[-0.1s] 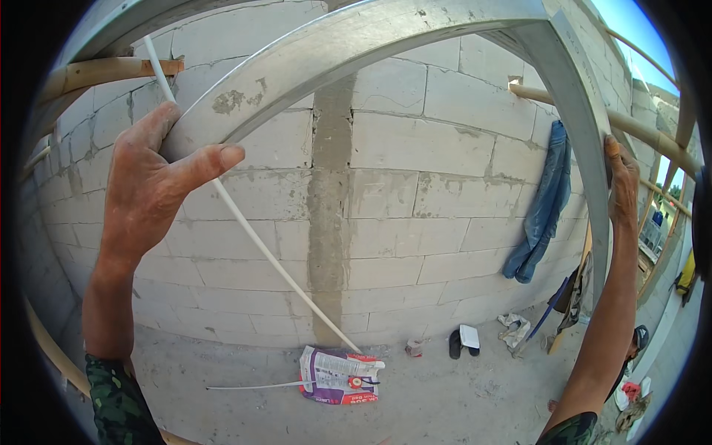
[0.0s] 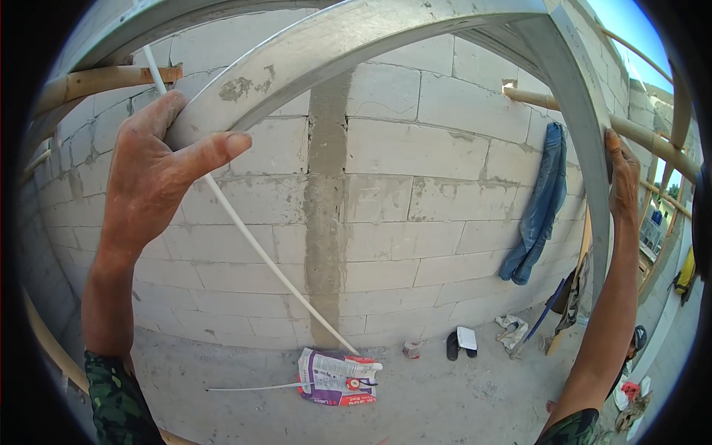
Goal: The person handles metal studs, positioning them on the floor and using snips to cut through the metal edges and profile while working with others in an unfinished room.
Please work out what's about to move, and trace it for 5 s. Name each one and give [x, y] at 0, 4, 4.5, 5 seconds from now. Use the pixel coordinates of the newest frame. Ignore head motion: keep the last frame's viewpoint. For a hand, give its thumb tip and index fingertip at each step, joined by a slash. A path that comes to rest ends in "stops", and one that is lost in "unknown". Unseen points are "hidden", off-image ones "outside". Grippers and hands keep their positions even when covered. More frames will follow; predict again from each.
long bent silver metal stud: [540, 13] [335, 223] [384, 302] [328, 375]
left hand: [245, 149]/[200, 131] [83, 301]/[96, 292] [103, 336]/[114, 328] [127, 367]/[141, 362]

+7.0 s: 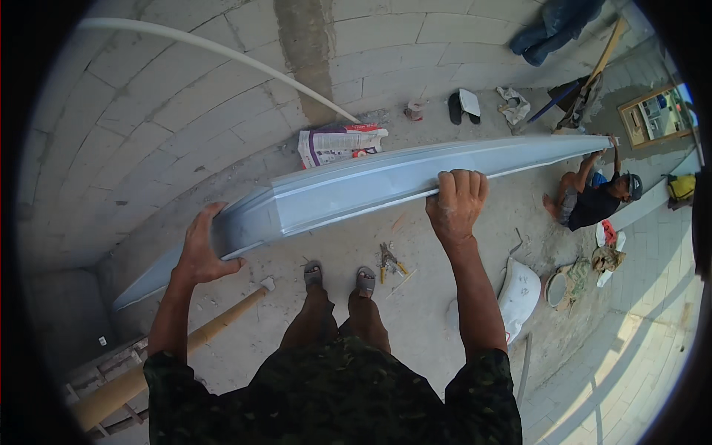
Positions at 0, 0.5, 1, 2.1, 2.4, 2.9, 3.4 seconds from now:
long bent silver metal stud: [275, 211] [282, 165] [300, 176] [337, 212] [341, 218] [346, 230] [345, 230]
left hand: [235, 261]/[219, 205] [240, 224]/[232, 170] [267, 222]/[261, 178] [310, 229]/[319, 224] [318, 229]/[318, 222] [330, 249]/[332, 232] [329, 246]/[331, 229]
right hand: [440, 189]/[441, 184] [440, 156]/[438, 140] [426, 162]/[424, 159] [396, 208]/[395, 195] [390, 214]/[392, 198] [387, 221]/[391, 209] [390, 224]/[393, 217]

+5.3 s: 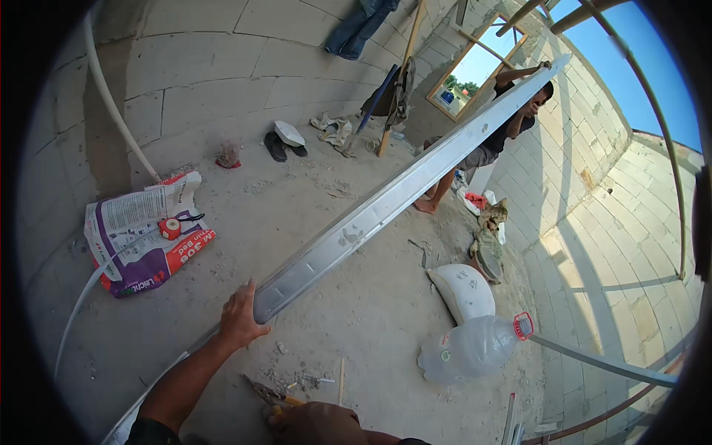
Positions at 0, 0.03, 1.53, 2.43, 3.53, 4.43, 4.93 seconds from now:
long bent silver metal stud: [265, 301] [263, 301] [355, 292] [380, 216] [397, 209] [401, 208] [398, 201]
yellow-handled tin snips: [270, 396] [270, 396] [309, 348] [339, 334] [336, 342] [334, 358] [341, 352]
left hand: [270, 328]/[249, 278] [267, 328]/[246, 279] [222, 437]/[209, 421] [252, 353]/[234, 314] [233, 376]/[225, 337] [209, 389]/[196, 359] [262, 351]/[251, 321]
right hand: [291, 414]/[292, 417] [291, 413]/[292, 416] [291, 383]/[294, 383] [318, 365]/[317, 366] [315, 373]/[315, 373] [315, 387]/[316, 388] [326, 388]/[328, 389]

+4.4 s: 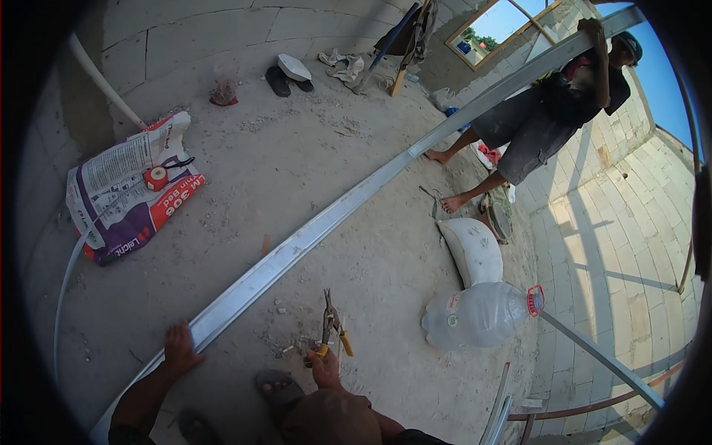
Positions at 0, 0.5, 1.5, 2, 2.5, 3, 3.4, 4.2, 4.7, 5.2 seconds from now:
long bent silver metal stud: [414, 152] [412, 144] [424, 129] [430, 126] [429, 124] [444, 114] [440, 118] [429, 126] [430, 127] [442, 120]
yellow-handled tin snips: [332, 324] [343, 323] [333, 314] [341, 324] [343, 325] [323, 322] [319, 320] [317, 316] [325, 319] [325, 316]
left hand: [199, 355]/[184, 324] [253, 310]/[242, 278] [185, 362]/[170, 320] [261, 301]/[258, 263] [249, 317]/[241, 269] [208, 352]/[202, 312] [209, 348]/[202, 310] stops

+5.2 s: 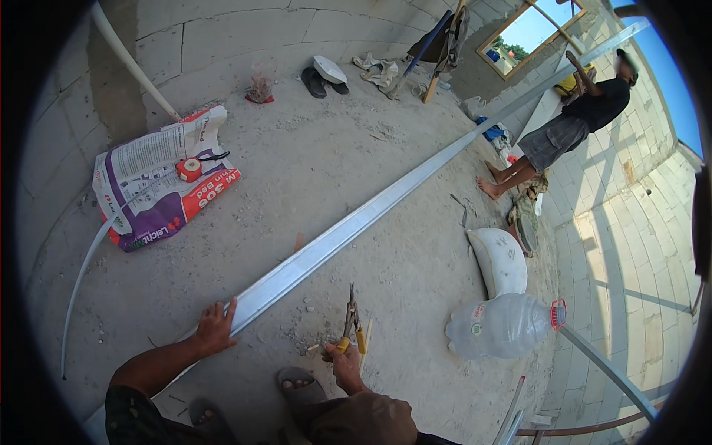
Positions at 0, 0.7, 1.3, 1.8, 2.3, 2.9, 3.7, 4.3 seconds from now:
long bent silver metal stud: [478, 130] [479, 132] [480, 131] [478, 132] [479, 132] [473, 137] [490, 123] [499, 128]
left hand: [234, 343]/[231, 300] [237, 343]/[233, 301] [238, 342]/[234, 301] [237, 344]/[233, 301] [235, 343]/[232, 300] [235, 347]/[232, 300] [237, 331]/[230, 283] [239, 335]/[234, 287]

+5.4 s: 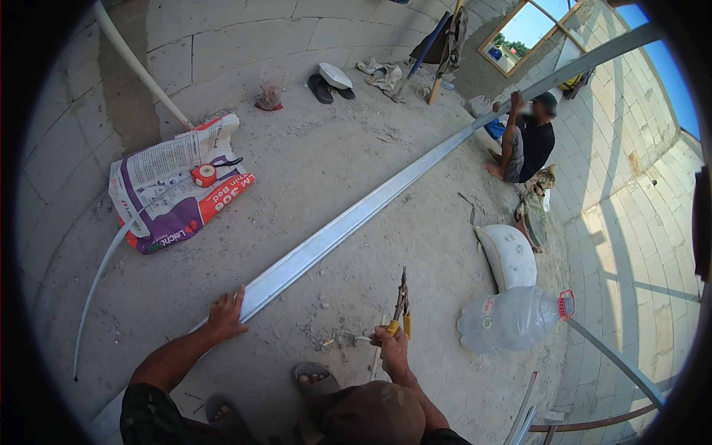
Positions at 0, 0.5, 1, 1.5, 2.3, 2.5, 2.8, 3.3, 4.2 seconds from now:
long bent silver metal stud: [474, 127] [476, 126] [475, 124] [468, 115] [458, 108] [455, 105] [451, 101] [335, 181] [480, 126]
yellow-handled tin snips: [402, 303] [391, 310] [383, 309] [389, 316] [392, 327] [391, 330] [387, 326] [391, 336] [406, 354]
left hand: [245, 330]/[239, 287] [245, 330]/[240, 286] [241, 329]/[236, 284] [229, 319]/[228, 274] [210, 303]/[212, 262] [208, 302]/[209, 260] [213, 297]/[214, 253] [215, 286]/[211, 249] [252, 307]/[241, 277]
right hand: [378, 330]/[378, 329] [369, 336]/[370, 337] [363, 336]/[363, 336] [369, 341]/[367, 342] [371, 353]/[370, 355] [371, 355]/[371, 357] [368, 352]/[368, 354] [369, 362]/[368, 364] [381, 376]/[380, 376]

